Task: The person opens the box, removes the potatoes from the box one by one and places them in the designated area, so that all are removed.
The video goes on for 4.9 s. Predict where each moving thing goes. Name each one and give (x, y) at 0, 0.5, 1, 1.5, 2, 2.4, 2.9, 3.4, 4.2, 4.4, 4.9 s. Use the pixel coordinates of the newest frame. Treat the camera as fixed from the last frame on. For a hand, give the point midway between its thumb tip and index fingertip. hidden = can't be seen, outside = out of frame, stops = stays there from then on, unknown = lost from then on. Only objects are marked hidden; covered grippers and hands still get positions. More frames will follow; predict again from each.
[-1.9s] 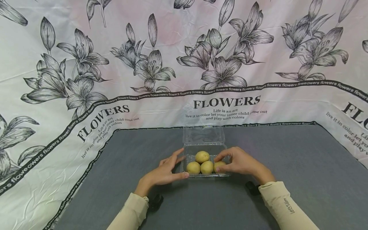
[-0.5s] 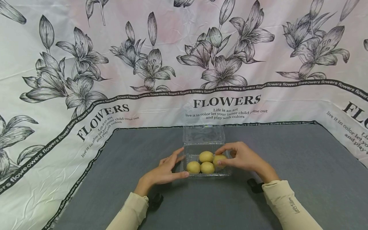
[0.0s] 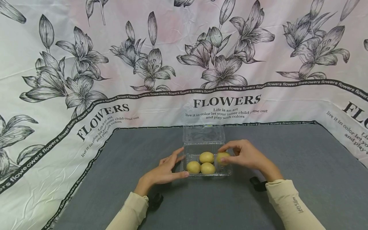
small yellow potato: (223, 158) (228, 156) (232, 153) (236, 152) (242, 150) (246, 148) (251, 147) (255, 148) (257, 151) (257, 153) (255, 156)
right hand: (222, 156) (228, 154) (231, 151) (235, 149) (241, 146) (244, 145) (249, 143) (253, 144) (256, 148) (255, 148) (253, 151)

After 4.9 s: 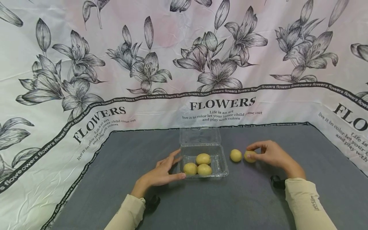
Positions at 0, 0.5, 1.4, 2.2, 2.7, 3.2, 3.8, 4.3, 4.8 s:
right hand: (249, 152) (248, 154) (247, 154) (248, 150) (239, 146) (226, 152) (214, 161) (208, 166) (207, 167)

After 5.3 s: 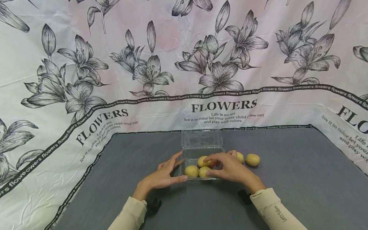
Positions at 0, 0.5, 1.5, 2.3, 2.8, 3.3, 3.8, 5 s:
right hand: (207, 167) (208, 162) (206, 159) (205, 158) (205, 158) (205, 158) (205, 158) (207, 157)

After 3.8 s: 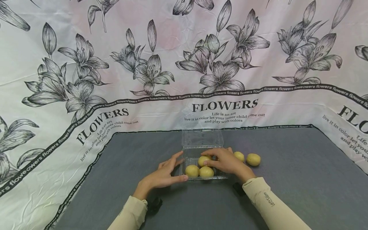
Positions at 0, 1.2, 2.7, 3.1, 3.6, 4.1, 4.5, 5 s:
large oval yellow potato: (205, 161) (207, 159) (221, 157) (227, 157) (236, 155) (250, 152) (259, 151) (264, 152)
right hand: (206, 158) (208, 156) (223, 155) (228, 155) (239, 153) (251, 150) (260, 150) (266, 150)

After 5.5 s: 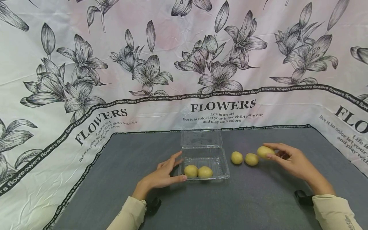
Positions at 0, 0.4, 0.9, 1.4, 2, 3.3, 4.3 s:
large oval yellow potato: (266, 153) (268, 155) (268, 160) (268, 162) stops
right hand: (267, 150) (269, 152) (269, 156) (268, 158) (267, 158) (257, 149) (217, 163)

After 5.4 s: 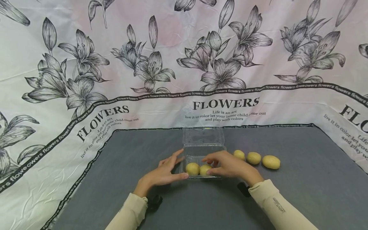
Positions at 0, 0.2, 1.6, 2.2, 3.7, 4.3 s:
yellow potato: (206, 170) (206, 170) (206, 168) (206, 167) (217, 159) (231, 156)
right hand: (207, 166) (207, 167) (205, 167) (206, 165) (217, 158) (232, 156)

